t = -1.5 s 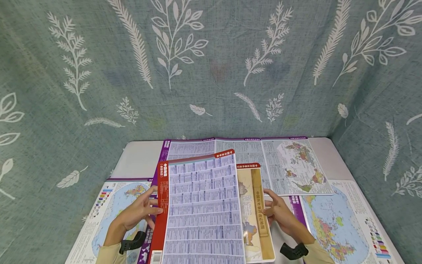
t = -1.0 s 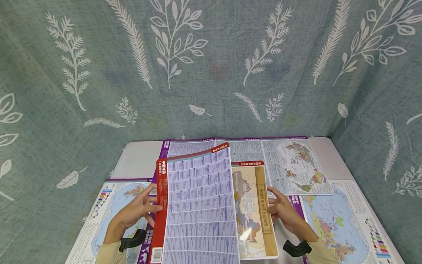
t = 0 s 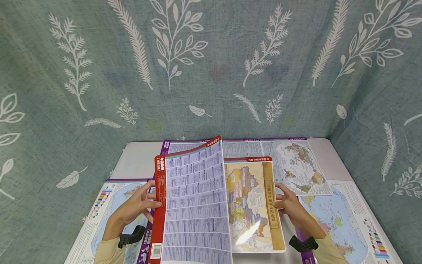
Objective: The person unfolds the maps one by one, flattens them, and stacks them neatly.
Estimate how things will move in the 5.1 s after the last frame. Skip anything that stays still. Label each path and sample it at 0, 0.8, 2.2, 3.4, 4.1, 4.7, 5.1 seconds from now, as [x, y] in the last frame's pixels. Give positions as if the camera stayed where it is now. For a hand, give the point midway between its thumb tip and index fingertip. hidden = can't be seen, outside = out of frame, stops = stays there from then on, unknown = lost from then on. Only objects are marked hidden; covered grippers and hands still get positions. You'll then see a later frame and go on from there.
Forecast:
red-bordered folding China map: [214, 203] [217, 198] [218, 188] [220, 182] [221, 176] [223, 168] [223, 162]
left hand: [154, 193] [153, 188] [151, 183] [151, 178] [151, 173] [151, 170] [150, 166]
right hand: [264, 193] [269, 187] [279, 177] [287, 169] [292, 165] [296, 160] [298, 155]

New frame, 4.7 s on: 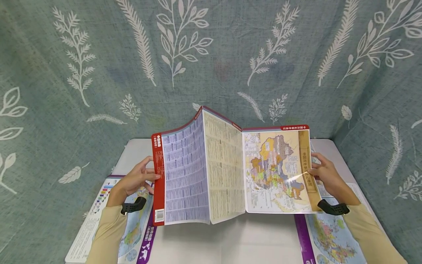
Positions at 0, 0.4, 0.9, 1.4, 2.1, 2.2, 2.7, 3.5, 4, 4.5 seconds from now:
red-bordered folding China map: [226, 167] [226, 161] [231, 155] [233, 153] [236, 152] [236, 152] [240, 152] [242, 155] [244, 156] [244, 159]
left hand: [153, 168] [152, 164] [152, 159] [151, 157] [152, 155] stops
right hand: [300, 160] [302, 156] [307, 152] [309, 150] [313, 149] [313, 149] [315, 149] [318, 150] stops

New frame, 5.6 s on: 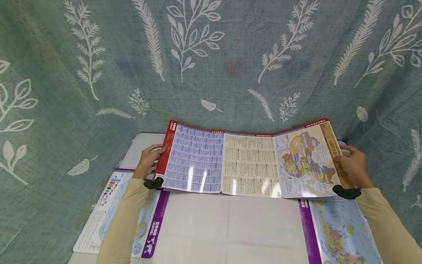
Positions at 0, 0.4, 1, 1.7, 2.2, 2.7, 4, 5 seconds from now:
left hand: [157, 146] [157, 150] [159, 154] [157, 157] [156, 157] [151, 155] [134, 160] [111, 171]
right hand: [329, 151] [329, 154] [329, 162] [323, 168] [323, 170] [314, 164] [277, 167] [243, 176]

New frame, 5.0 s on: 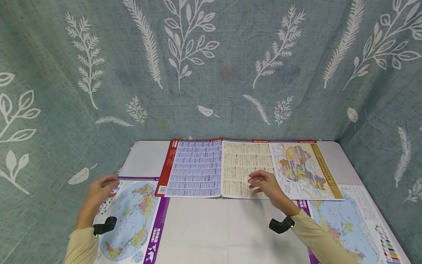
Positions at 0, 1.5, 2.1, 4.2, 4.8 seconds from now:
purple-bordered folding world map: [125, 221] [125, 221] [125, 221] [139, 237] [140, 235]
left hand: [112, 178] [90, 198] [94, 201] unknown
right hand: [242, 178] [193, 198] [174, 207] [166, 233] [173, 225]

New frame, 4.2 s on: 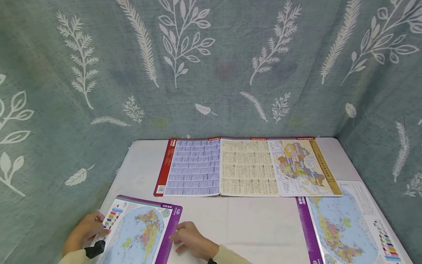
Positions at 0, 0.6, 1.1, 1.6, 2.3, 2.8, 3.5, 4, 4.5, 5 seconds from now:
purple-bordered folding world map: [136, 238] [137, 236] [142, 229] [144, 229] [147, 223] [152, 218] [162, 212] [168, 208] [173, 204] [182, 199]
right hand: [164, 232] [172, 224] [166, 231] [172, 226] [180, 215] [186, 211] [200, 203] [206, 200] [213, 196] [222, 193]

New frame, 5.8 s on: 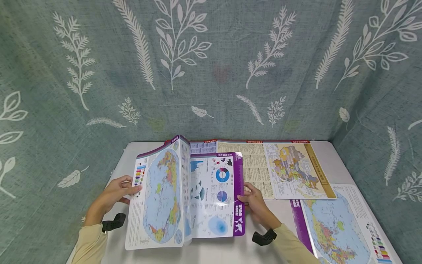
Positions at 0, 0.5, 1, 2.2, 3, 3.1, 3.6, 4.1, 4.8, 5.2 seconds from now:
purple-bordered folding world map: [186, 194] [188, 191] [189, 188] [191, 182] [193, 177] [193, 177] [195, 173] [195, 170] [201, 165] [203, 164]
left hand: [132, 186] [134, 184] [135, 184] [137, 178] [138, 175] [139, 174] [139, 173] [140, 172] [142, 168] [143, 167]
right hand: [230, 189] [235, 187] [238, 186] [250, 179] [258, 176] [259, 176] [264, 174] [267, 171] [275, 165] [277, 163]

